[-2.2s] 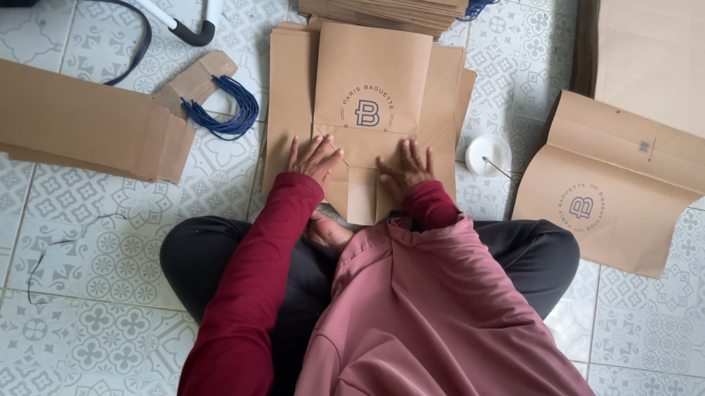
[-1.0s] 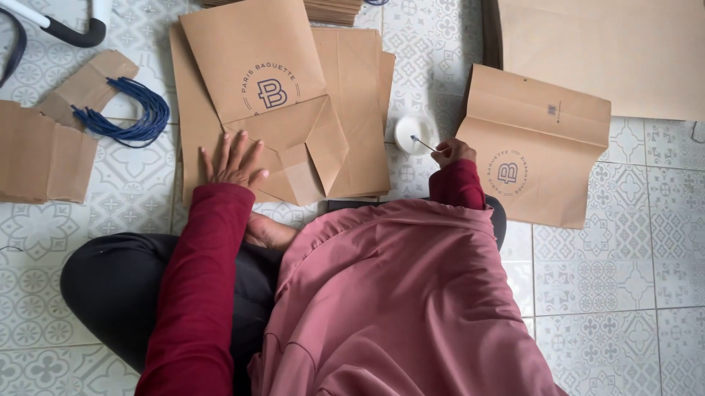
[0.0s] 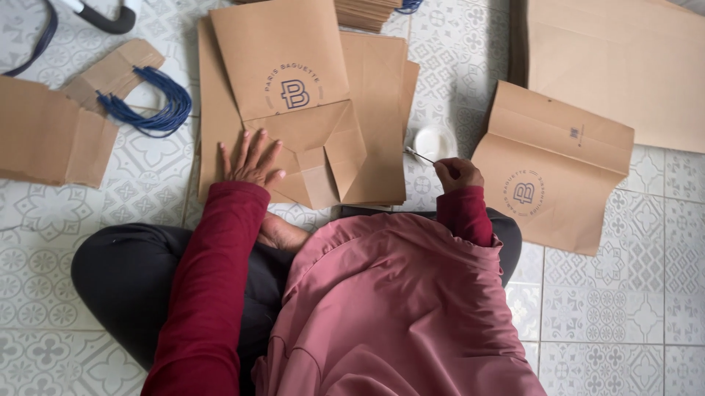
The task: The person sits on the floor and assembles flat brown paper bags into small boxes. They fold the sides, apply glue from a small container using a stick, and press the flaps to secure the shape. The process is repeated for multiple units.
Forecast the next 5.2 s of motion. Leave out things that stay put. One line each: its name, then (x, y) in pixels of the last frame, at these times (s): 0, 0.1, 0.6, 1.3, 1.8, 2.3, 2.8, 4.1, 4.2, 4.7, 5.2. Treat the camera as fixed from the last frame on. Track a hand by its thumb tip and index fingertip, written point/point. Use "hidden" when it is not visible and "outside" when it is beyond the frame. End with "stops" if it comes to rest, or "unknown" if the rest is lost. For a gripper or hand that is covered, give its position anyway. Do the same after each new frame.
thin glue applicator stick: (422, 157) (401, 158) (369, 178) (366, 182) (376, 167) (376, 164) (345, 199) (322, 205) (324, 207) (320, 204) (310, 199)
right hand: (440, 167)/(440, 164) (415, 167)/(416, 162) (380, 178)/(377, 178) (378, 183)/(375, 181) (390, 170)/(385, 168) (392, 165)/(387, 163) (362, 195)/(357, 196) (339, 206)/(334, 203) (343, 207)/(337, 206) (335, 205)/(331, 204) (329, 194)/(325, 197)

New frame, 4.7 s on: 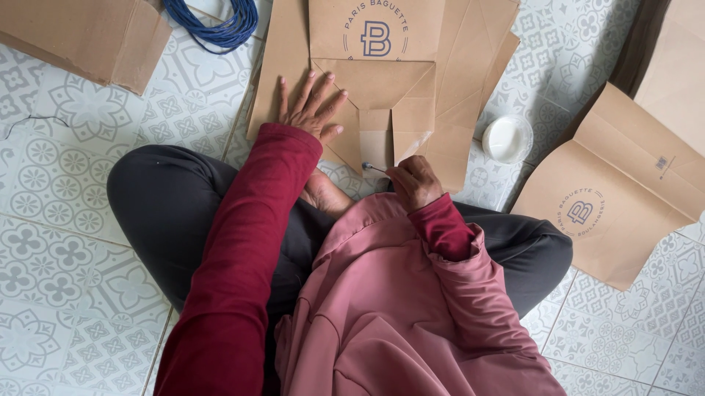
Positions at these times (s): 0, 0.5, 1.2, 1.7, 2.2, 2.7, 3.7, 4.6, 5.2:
thin glue applicator stick: (379, 169) (371, 161) (438, 147) (526, 152) (519, 154) (483, 141) (354, 144) (347, 131) (366, 152)
left hand: (340, 126)/(343, 90) (330, 117)/(347, 90) (334, 118)/(348, 91) (336, 116)/(351, 92) (337, 114)/(350, 90) (336, 113)/(348, 87) (334, 108)/(351, 88) stops
right hand: (391, 174)/(389, 172) (389, 161)/(384, 163) (455, 158)/(449, 156) (536, 163)/(536, 158) (531, 168)/(531, 163) (500, 155)/(498, 152) (371, 146)/(370, 141) (362, 131)/(361, 129) (381, 152)/(380, 150)

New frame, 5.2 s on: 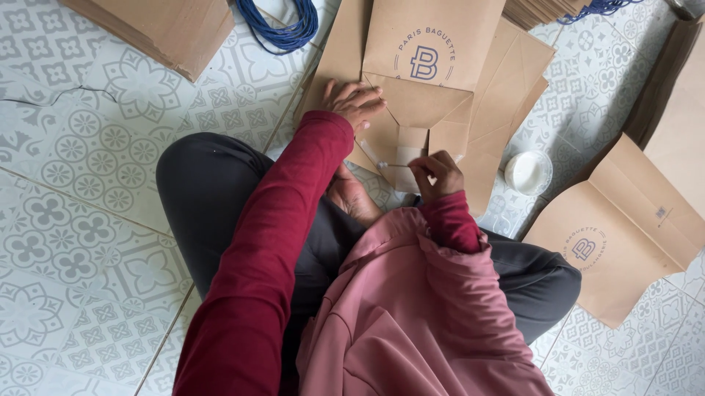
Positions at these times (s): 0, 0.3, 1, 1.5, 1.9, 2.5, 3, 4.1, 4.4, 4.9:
thin glue applicator stick: (398, 165) (405, 177) (404, 175) (400, 173) (414, 184) (415, 184) (403, 183) (393, 155) (439, 180) (542, 188)
right hand: (412, 167)/(411, 165) (421, 178)/(418, 178) (420, 176)/(416, 176) (418, 178)/(412, 178) (435, 190)/(430, 190) (433, 190)/(429, 190) (418, 186)/(414, 190) (404, 157)/(400, 161) (450, 186)/(445, 185) (554, 187)/(561, 178)

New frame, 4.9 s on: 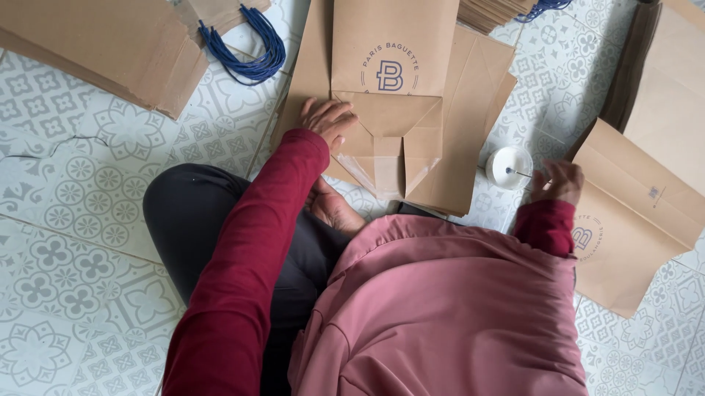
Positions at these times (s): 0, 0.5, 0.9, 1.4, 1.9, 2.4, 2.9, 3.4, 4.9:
left hand: (337, 139)/(352, 123) (344, 180)/(345, 141) (348, 174)/(347, 142) (362, 158)/(349, 146) (360, 146)/(356, 123) (353, 139)/(363, 113) (356, 139)/(374, 119) (351, 140)/(367, 120) (383, 144)/(378, 115)
right hand: (539, 172)/(544, 163) (416, 181)/(417, 152) (418, 181)/(420, 152) (413, 161)/(419, 151) (404, 158)/(422, 125) (372, 148)/(379, 116) (372, 148)/(376, 118) (366, 150)/(377, 115) (363, 162)/(378, 118)

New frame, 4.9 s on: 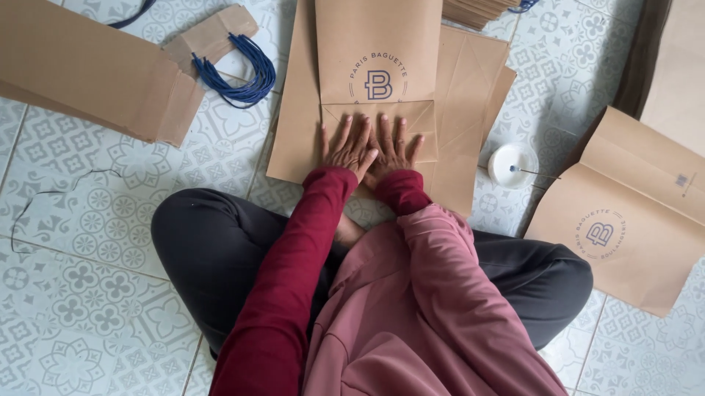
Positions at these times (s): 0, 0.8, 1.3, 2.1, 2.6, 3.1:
left hand: (375, 151)/(368, 122) (385, 156)/(386, 130) (386, 149)/(394, 127) (390, 150)/(393, 125) (389, 149)/(391, 123) (378, 151)/(378, 124)
right hand: (358, 170)/(368, 125) (388, 165)/(390, 136) (408, 182)/(422, 156) (415, 178)/(425, 158) (409, 160)/(418, 138) (371, 152)/(390, 125)

